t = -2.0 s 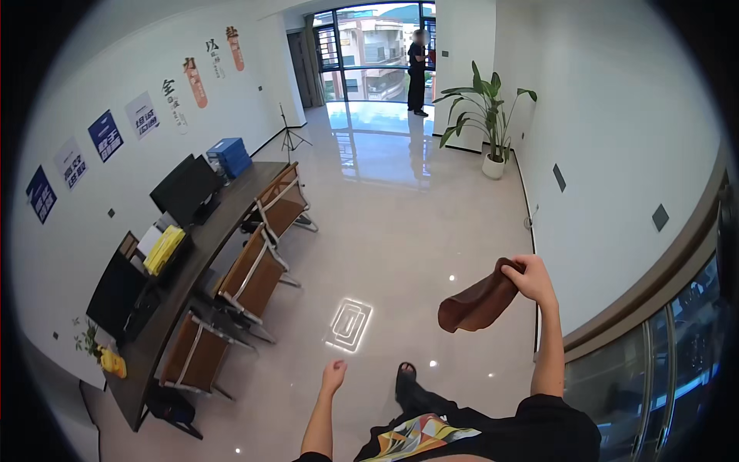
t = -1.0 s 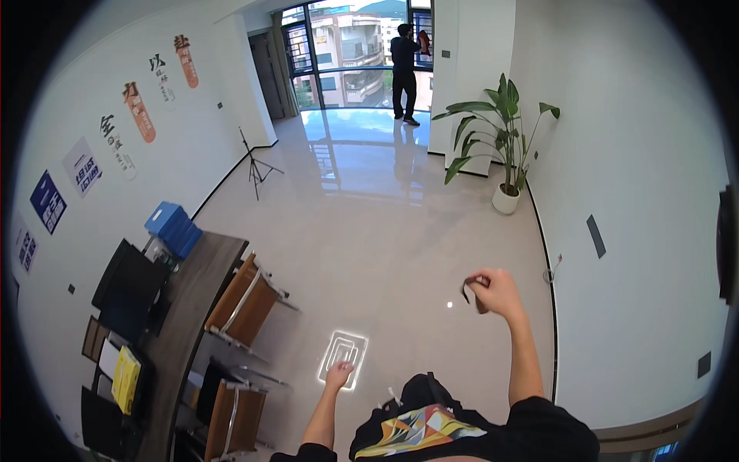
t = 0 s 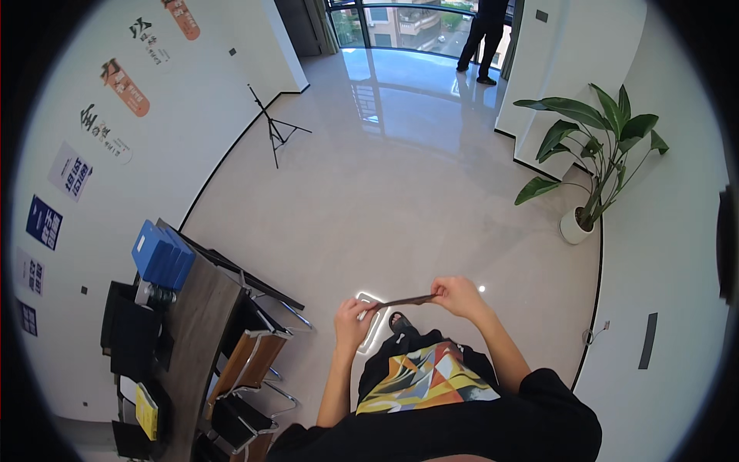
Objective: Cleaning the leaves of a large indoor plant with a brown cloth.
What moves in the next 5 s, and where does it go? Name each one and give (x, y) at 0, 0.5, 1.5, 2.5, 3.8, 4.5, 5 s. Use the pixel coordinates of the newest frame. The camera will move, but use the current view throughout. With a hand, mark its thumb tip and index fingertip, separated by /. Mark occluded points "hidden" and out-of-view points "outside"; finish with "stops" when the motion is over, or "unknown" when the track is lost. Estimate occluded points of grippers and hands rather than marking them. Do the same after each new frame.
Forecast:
brown cloth: (404, 301) (379, 235) (242, 221) (179, 278) (244, 301) (222, 284) (232, 288)
left hand: (375, 308)/(372, 303) (342, 236)/(344, 234) (232, 251)/(225, 248) (173, 303)/(175, 306) (247, 308)/(250, 316) (223, 280)/(214, 291) (236, 278)/(228, 293)
right hand: (429, 301)/(437, 296) (402, 207)/(403, 208) (263, 183)/(256, 183) (170, 253)/(170, 257) (240, 291)/(236, 290) (221, 282)/(226, 286) (231, 283)/(238, 285)

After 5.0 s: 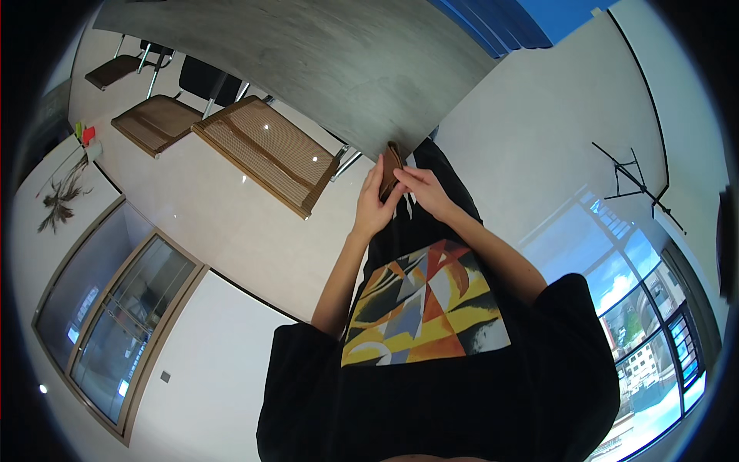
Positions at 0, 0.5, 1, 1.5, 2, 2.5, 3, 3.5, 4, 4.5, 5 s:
brown cloth: (390, 169) (408, 198) (395, 157) (431, 104) (397, 147) (413, 180) (447, 205) (487, 262) (385, 301) (346, 336) (301, 363)
left hand: (402, 186)/(383, 154) (409, 217)/(399, 193) (358, 161)/(370, 161) (360, 188)/(359, 184) (368, 189)/(365, 181) (411, 178)/(408, 149) (432, 202)/(435, 200) (471, 265)/(475, 245) (365, 303)/(379, 290) (330, 335)/(348, 335) (304, 362)/(300, 348)
right hand: (397, 171)/(392, 181) (419, 205)/(417, 204) (432, 132)/(432, 136) (409, 102)/(424, 76) (372, 179)/(365, 162) (426, 172)/(413, 163) (437, 216)/(452, 203) (491, 266)/(489, 252) (389, 307)/(390, 294) (332, 339)/(345, 332) (296, 372)/(279, 366)

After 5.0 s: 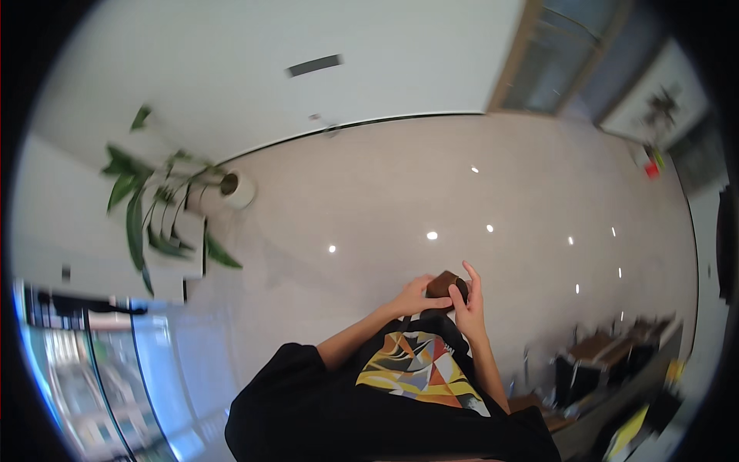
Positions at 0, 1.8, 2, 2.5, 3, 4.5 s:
brown cloth: (446, 288) (203, 182) (187, 184) (151, 244) (144, 236) (143, 211)
left hand: (444, 293)/(446, 284) (162, 188)/(164, 190) (155, 203)/(157, 205) (137, 253)/(141, 251) (154, 276)/(162, 287) (118, 261)/(125, 254)
right hand: (451, 287)/(466, 263) (211, 190)/(210, 199) (192, 192)/(190, 195) (149, 258)/(146, 259) (144, 247)/(141, 244) (140, 223)/(138, 213)

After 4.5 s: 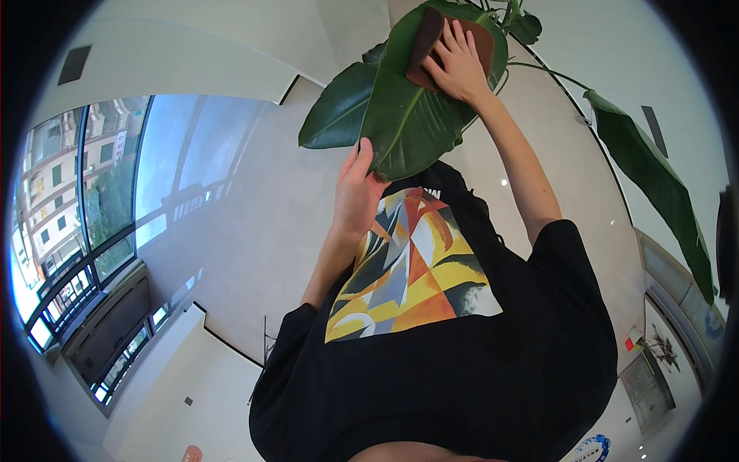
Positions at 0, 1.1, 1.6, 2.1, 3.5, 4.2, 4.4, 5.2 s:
brown cloth: (450, 51) (405, 79) (405, 71) (407, 75) (512, 126) hidden hidden (488, 68)
left hand: (363, 139)/(385, 127) (347, 124)/(372, 97) (337, 115)/(375, 91) (355, 125)/(371, 94) (426, 101)/(431, 89) (478, 112)/(481, 104) (470, 112)/(473, 104) (454, 47)/(458, 55)
right hand: (421, 58)/(424, 30) (380, 103)/(396, 87) (377, 79)/(393, 89) (388, 93)/(399, 85) (557, 160)/(541, 135) (536, 165)/(534, 134) (558, 136)/(553, 105) (483, 87)/(458, 51)

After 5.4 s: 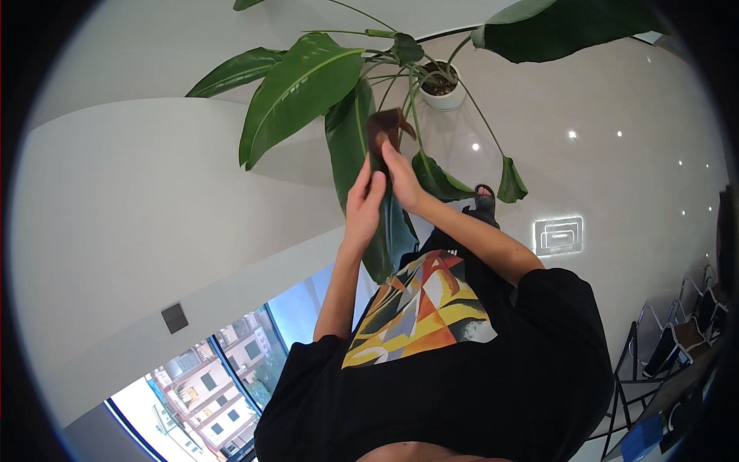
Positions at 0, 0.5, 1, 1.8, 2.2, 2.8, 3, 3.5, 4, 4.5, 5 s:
brown cloth: (387, 131) hidden hidden hidden hidden (581, 142) (536, 75) (395, 161) (412, 84) (414, 186) (496, 174)
left hand: (376, 173)/(374, 153) (397, 169)/(394, 147) (408, 173)/(389, 143) (445, 165)/(420, 135) (452, 170)/(425, 139) (423, 168)/(441, 152) (426, 154)/(449, 148) (373, 177)/(409, 156) (388, 179)/(413, 168) (375, 183)/(397, 171) (370, 183)/(399, 168)
right hand: (385, 143)/(361, 141) (384, 97)/(364, 99) (400, 149)/(368, 153) unknown

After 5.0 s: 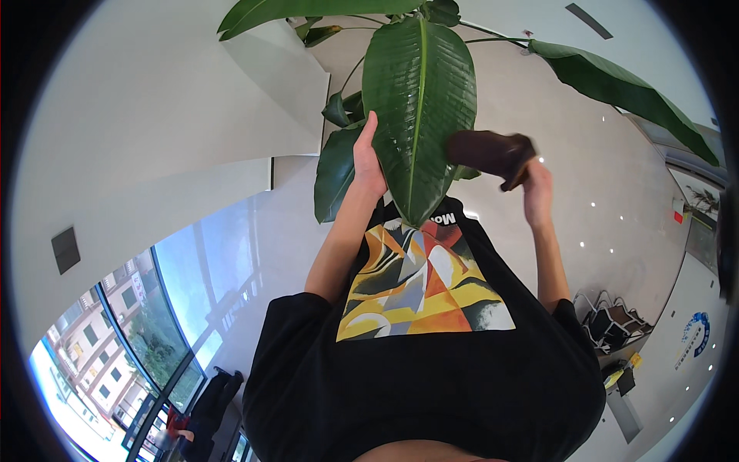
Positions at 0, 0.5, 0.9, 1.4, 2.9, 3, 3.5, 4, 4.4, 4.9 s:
brown cloth: (493, 155) (525, 170) (469, 221) (473, 227) (424, 155) (422, 157) (420, 172) (461, 157) (435, 170) (445, 144)
left hand: (371, 113)/(405, 110) (318, 170)/(300, 170) (365, 171)/(356, 161) (409, 155)/(424, 164) (397, 147)/(419, 149) (394, 145)/(417, 147) (395, 140)/(417, 144) (447, 106)/(464, 117) (432, 140)/(440, 154) (416, 134)/(435, 139)
right hand: (533, 159)/(517, 162) (549, 171)/(536, 163) (484, 216)/(473, 227) (471, 221)/(475, 211) (414, 169)/(417, 150) (407, 176)/(413, 157) (417, 192)/(413, 176) (472, 138)/(462, 131) (425, 186)/(424, 166) (434, 151)/(428, 136)

